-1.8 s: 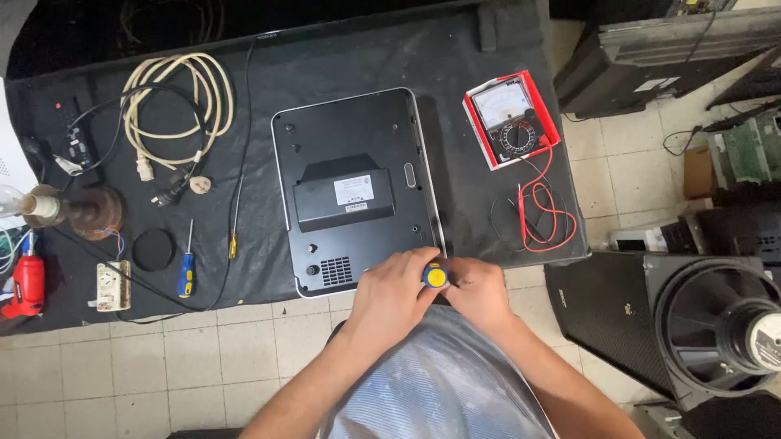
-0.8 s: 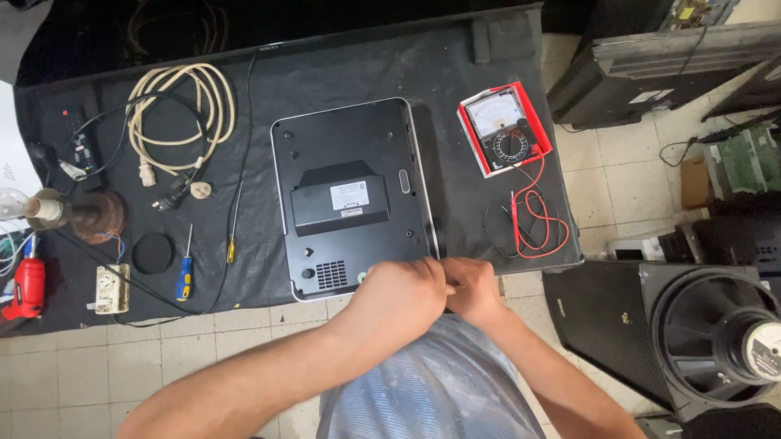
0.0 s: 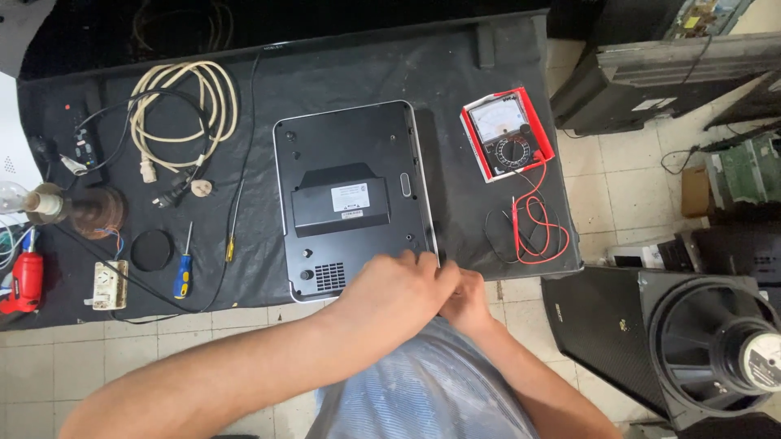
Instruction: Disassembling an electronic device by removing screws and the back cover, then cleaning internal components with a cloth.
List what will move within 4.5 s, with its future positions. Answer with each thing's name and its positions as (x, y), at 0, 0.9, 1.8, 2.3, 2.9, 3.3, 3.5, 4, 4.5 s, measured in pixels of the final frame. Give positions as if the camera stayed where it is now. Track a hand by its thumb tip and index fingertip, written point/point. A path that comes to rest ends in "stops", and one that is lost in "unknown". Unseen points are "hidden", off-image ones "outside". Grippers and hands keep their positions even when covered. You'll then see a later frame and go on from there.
left hand: (429, 285)/(427, 288) (424, 281)/(413, 301) (425, 285)/(424, 287) (429, 284)/(422, 291) (445, 283)/(446, 283) (443, 288)/(440, 306) (419, 292)/(428, 308) (426, 177)/(408, 94) (423, 179)/(416, 146)
right hand: (431, 286)/(447, 299) (434, 286)/(444, 292) (434, 282)/(451, 298) (437, 284)/(454, 299) (423, 291)/(435, 283) (439, 292)/(439, 263) (443, 286)/(452, 292) (478, 208)/(465, 220) (509, 216)/(497, 234)

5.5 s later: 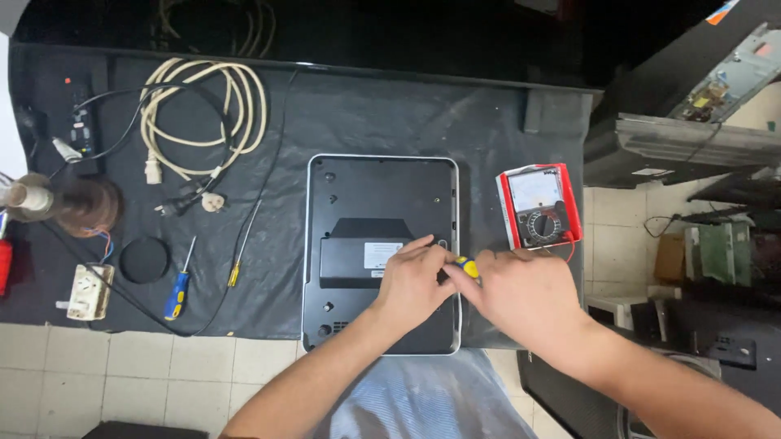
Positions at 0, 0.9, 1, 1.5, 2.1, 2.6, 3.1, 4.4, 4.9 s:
large blue and yellow screwdriver: (464, 268) (461, 270) (465, 267) (466, 265) (463, 267) (464, 273) (466, 265) (461, 259) (461, 249)
left hand: (451, 264)/(450, 264) (457, 283)/(475, 253) (471, 282)/(467, 257) (478, 278)/(452, 261) (474, 284)/(475, 234) (458, 282)/(476, 256) (473, 279)/(460, 254) (472, 277)/(474, 250) (476, 263)/(477, 234)
right hand: (451, 278)/(492, 283) (481, 281)/(487, 274) (462, 297)/(497, 270) (461, 282)/(504, 270) (477, 286)/(509, 290) (480, 287)/(487, 283) (470, 299)/(472, 248) (500, 260)/(484, 221) (461, 267)/(455, 246)

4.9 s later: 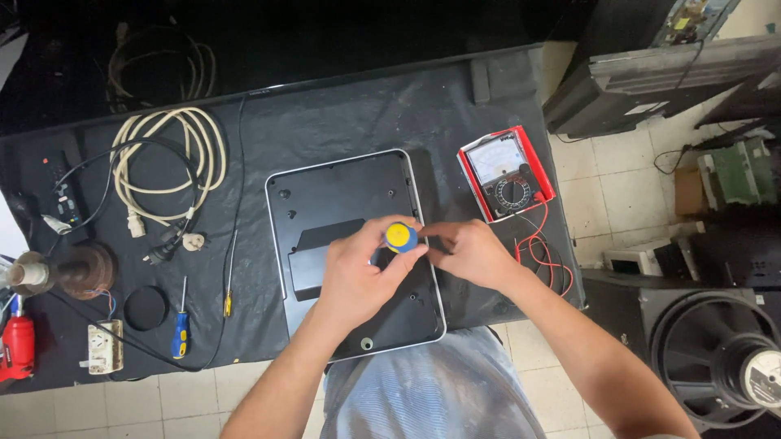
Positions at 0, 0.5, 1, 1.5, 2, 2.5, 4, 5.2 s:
large blue and yellow screwdriver: (400, 238) (421, 256) (412, 261) (404, 260) (417, 252) (417, 248) (420, 250) (364, 135)
left hand: (419, 248)/(412, 220) (430, 261)/(427, 239) (426, 268)/(424, 243) (421, 266)/(417, 239) (425, 260)/(417, 239) (425, 254)/(409, 249) (428, 266)/(421, 218) (390, 143)/(363, 137)
right hand: (431, 252)/(421, 233) (460, 246)/(443, 231) (458, 255)/(441, 238) (436, 261)/(422, 240) (417, 261)/(425, 240) (421, 260)/(424, 233) (418, 261)/(407, 240) (464, 197)/(450, 205)

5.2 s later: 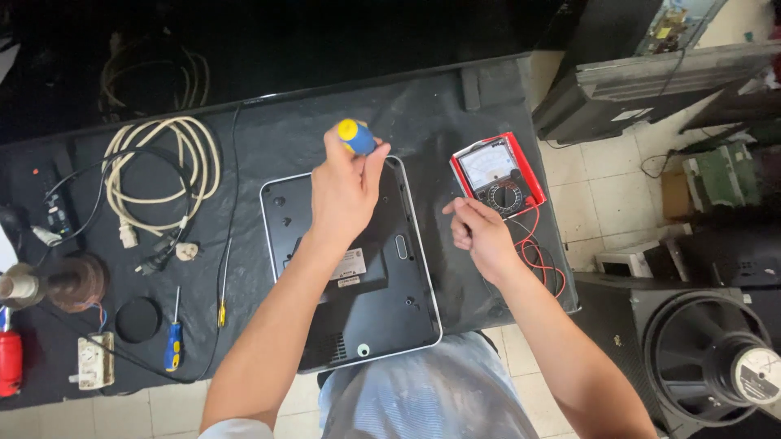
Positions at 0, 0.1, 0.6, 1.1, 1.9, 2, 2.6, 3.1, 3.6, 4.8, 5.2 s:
large blue and yellow screwdriver: (360, 141) (371, 129) (392, 138) (390, 138) (388, 144) (389, 147) (393, 153) (398, 143) (400, 147) (402, 142) (406, 143)
left hand: (385, 149)/(359, 144) (392, 137)/(368, 133) (402, 152)/(388, 133) (401, 159)/(381, 146) (395, 158)/(398, 141) (404, 158)/(393, 141) (412, 167)/(394, 148) (403, 165)/(405, 141) (402, 166)/(401, 154) (405, 162)/(399, 161) (412, 168)/(396, 164)
right hand: (458, 202)/(445, 209) (466, 201)/(452, 204) (441, 160)/(437, 183) (383, 138)/(414, 143) (403, 155)/(411, 149) (385, 161)/(398, 147) (402, 147)/(425, 138) (395, 149)/(415, 131) (385, 164)/(406, 132) (381, 148)/(399, 129) (378, 149)/(397, 129)

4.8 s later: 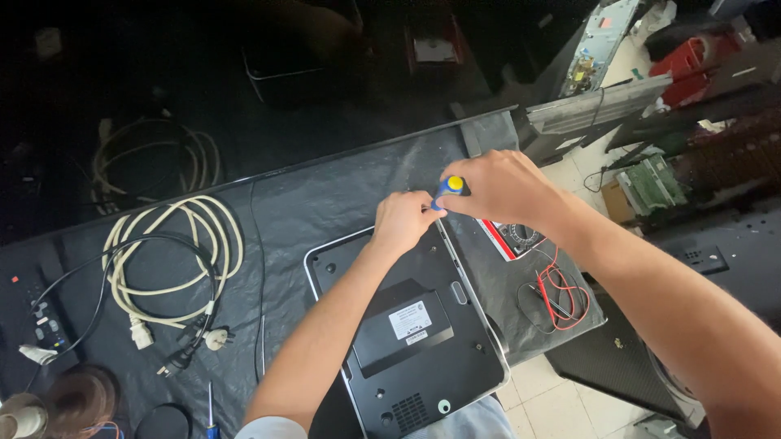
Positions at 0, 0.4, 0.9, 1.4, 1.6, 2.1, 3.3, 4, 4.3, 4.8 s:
large blue and yellow screwdriver: (445, 193) (447, 193) (444, 192) (444, 179) (453, 181) (329, 171) (370, 221) stops
left hand: (442, 210)/(430, 209) (445, 215)/(427, 213) (447, 216)/(432, 192) (445, 199)/(431, 201) (460, 199)/(444, 204) (355, 173)/(337, 151) (384, 225)/(369, 211) (380, 230)/(371, 220) (379, 226)/(359, 227) (371, 234)/(365, 224)
right hand: (444, 201)/(450, 182) (440, 202)/(445, 182) (438, 192)/(440, 175) (462, 156)/(462, 195) (455, 184)/(453, 212) (510, 185)/(511, 213) (466, 217)/(479, 243) (406, 194)/(394, 204) (353, 207)/(399, 223) (358, 246)/(396, 213)

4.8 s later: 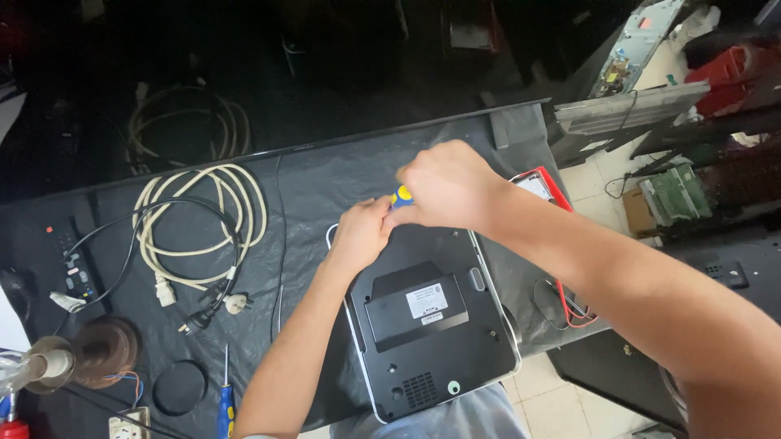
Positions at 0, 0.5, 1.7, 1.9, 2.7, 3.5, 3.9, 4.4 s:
left hand: (396, 216)/(391, 206) (395, 216)/(390, 212) (395, 217)/(394, 211) (398, 214)/(390, 212) (405, 214)/(403, 190) (415, 220)/(401, 190) (417, 219)/(399, 204) (411, 215)/(396, 173)
right hand: (388, 224)/(427, 195) (405, 225)/(424, 197) (414, 208)/(423, 199) (390, 220)/(432, 202) (413, 214)/(422, 199) (405, 206)/(424, 195) (402, 209)/(422, 195) (398, 208)/(405, 188)

